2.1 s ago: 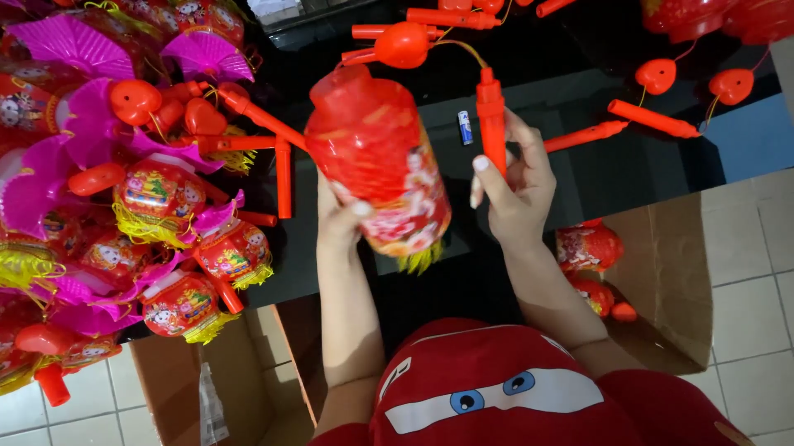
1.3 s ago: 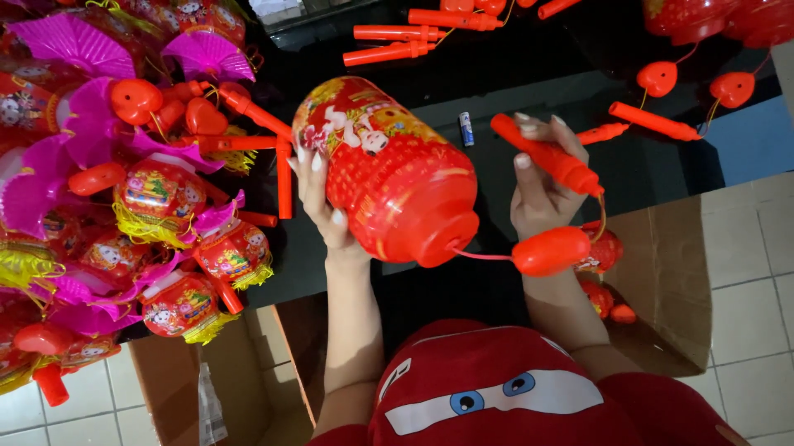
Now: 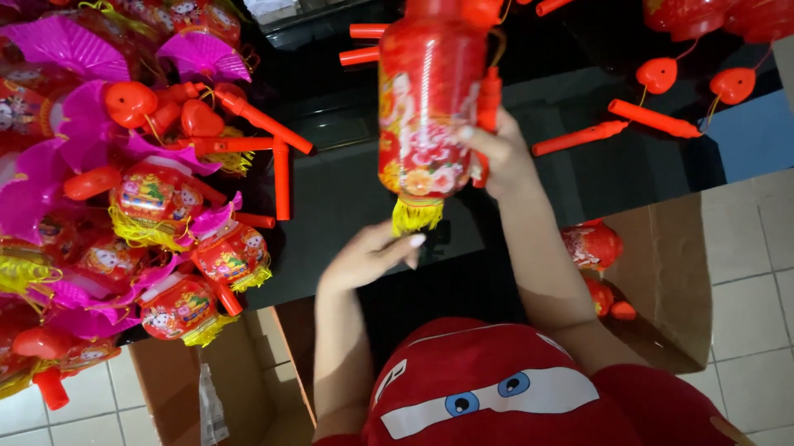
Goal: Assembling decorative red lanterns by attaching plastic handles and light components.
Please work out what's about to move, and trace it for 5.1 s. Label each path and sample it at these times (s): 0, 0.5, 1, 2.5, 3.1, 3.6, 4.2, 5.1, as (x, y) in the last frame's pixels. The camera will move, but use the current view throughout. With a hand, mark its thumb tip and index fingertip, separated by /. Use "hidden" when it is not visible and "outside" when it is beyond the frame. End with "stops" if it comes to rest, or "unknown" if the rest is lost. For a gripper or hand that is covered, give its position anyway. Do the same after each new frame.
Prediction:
tall red lantern with floral print and yellow tassel: (429, 105) (369, 154) (342, 152) (313, 172) stops
red plastic lantern handle tube: (485, 130) (432, 160) (455, 158) (451, 186) (448, 184) (448, 183) (449, 182) (441, 179)
left hand: (416, 236)/(412, 248) (397, 185)/(324, 149) (438, 182)/(407, 147) (419, 171)/(423, 148) (409, 167)/(416, 146) stops
right hand: (438, 145)/(435, 104) (414, 147)/(410, 134) (465, 159)/(455, 138) (491, 186)/(473, 224) (484, 200)/(475, 201) (476, 205)/(476, 183) (476, 201)/(469, 180) (477, 197)/(467, 177)

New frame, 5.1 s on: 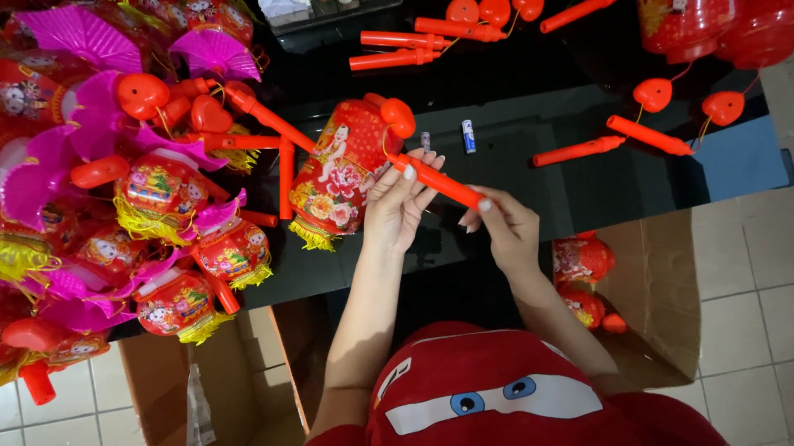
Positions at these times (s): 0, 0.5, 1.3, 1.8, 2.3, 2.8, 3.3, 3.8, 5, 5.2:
red plastic lantern handle tube: (447, 186) (447, 187) (423, 180) (415, 188) (418, 185) (419, 186) (421, 184) (423, 185) (427, 191) (442, 192)
blue and white AA battery: (426, 141) (426, 141) (426, 141) (434, 145) (431, 153) (421, 163) hidden hidden hidden hidden
blue and white AA battery: (468, 136) (468, 136) (468, 136) (468, 136) (468, 136) (468, 136) (482, 131) (453, 157) (428, 160) (450, 156)
left hand: (412, 170)/(419, 149) (415, 172)/(420, 151) (424, 178)/(409, 172) (425, 189)/(401, 188) (426, 192)/(399, 193) (429, 195)/(400, 195) (428, 196)/(399, 195) (430, 197)/(401, 196) (429, 191)/(413, 188) (423, 181)/(433, 181)
right hand: (481, 204)/(472, 185) (479, 204)/(470, 184) (451, 194)/(453, 174) (431, 151)/(431, 124) (433, 159)/(444, 135) (428, 167)/(426, 149) (476, 138)/(483, 118) (463, 158)/(468, 138) (426, 202)/(422, 168) (442, 190)/(434, 161)

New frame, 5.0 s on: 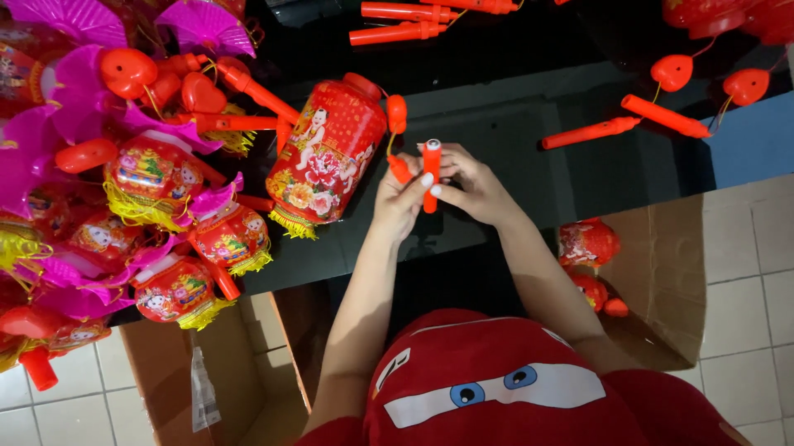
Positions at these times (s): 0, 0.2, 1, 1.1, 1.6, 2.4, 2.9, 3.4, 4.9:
red plastic lantern handle tube: (431, 176) (446, 177) (445, 172) (446, 172) (452, 173) (446, 170) (444, 170) (451, 176) (459, 191)
blue and white AA battery: (433, 145) (456, 140) (431, 147) hidden hidden hidden hidden hidden hidden
left hand: (432, 175)/(415, 172) (426, 165)/(436, 165) (411, 142)/(421, 129) (416, 143)/(421, 130) (427, 148)/(427, 137) (428, 155)/(427, 132) (427, 156)/(426, 134) (434, 158)/(432, 135) (453, 164)/(454, 141)
right hand: (429, 187)/(425, 152) (446, 174)/(438, 144) (450, 174)/(444, 147) (446, 174)/(446, 148) (437, 173)/(443, 153) (444, 177)/(444, 159) (445, 175)/(436, 162) (454, 169)/(439, 162) (451, 186)/(440, 177)

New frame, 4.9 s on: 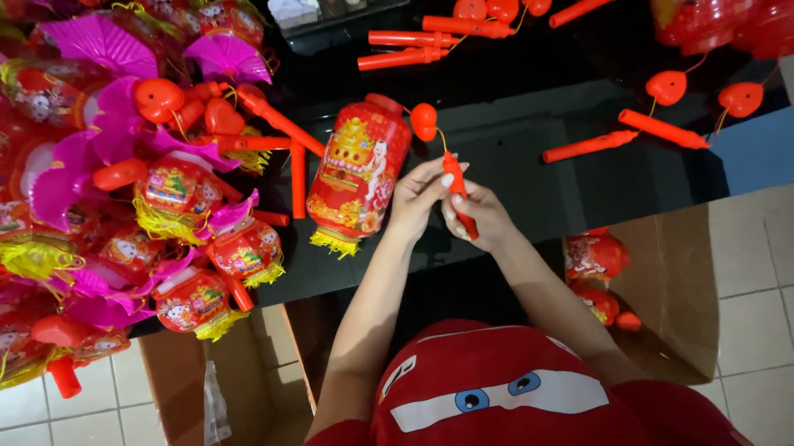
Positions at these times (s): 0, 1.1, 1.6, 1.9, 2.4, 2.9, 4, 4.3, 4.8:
tall red lantern with floral print and yellow tassel: (360, 168) (378, 152) (397, 157) (406, 161) stops
red plastic lantern handle tube: (460, 202) (471, 189) (477, 178) (477, 181) (473, 183) (474, 182) (469, 184) stops
left hand: (453, 176)/(454, 155) (355, 198)/(359, 163) (375, 206)/(382, 160) (390, 217)/(383, 156) (390, 214)/(387, 157) (393, 212)/(389, 158) stops
right hand: (453, 198)/(442, 190) (471, 177)/(449, 169) (485, 165)/(462, 181) (481, 165)/(458, 176) (475, 171)/(454, 175) (477, 168)/(456, 178) (472, 168)/(452, 173) (467, 173)/(451, 174) (466, 173)/(450, 176)

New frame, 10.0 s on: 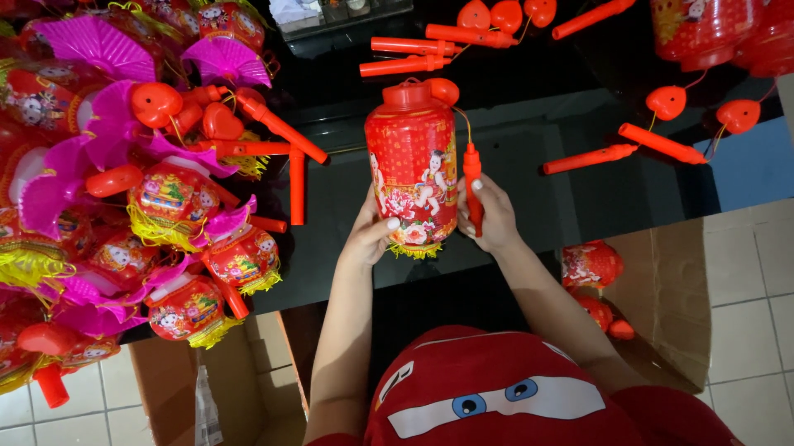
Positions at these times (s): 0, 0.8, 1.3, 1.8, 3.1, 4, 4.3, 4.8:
tall red lantern with floral print and yellow tassel: (412, 166) (412, 166) (413, 167) (412, 165) (412, 166) (417, 167) (417, 153) (430, 140)
red plastic lantern handle tube: (474, 193) (473, 192) (472, 192) (472, 193) (473, 193) (476, 190) (477, 188) (479, 177)
left hand: (400, 220)/(391, 164) (399, 219)/(390, 165) (400, 219)/(389, 165) (400, 219)/(391, 163) (400, 220)/(391, 163) (388, 224)/(392, 169) (434, 274)/(431, 203) (439, 245)/(438, 267)
right hand: (473, 180)/(456, 188) (472, 181)/(455, 186) (473, 180)/(456, 189) (472, 181)/(456, 190) (471, 181)/(455, 186) (447, 224)/(445, 158) (454, 217)/(457, 145) (463, 166)/(463, 149)

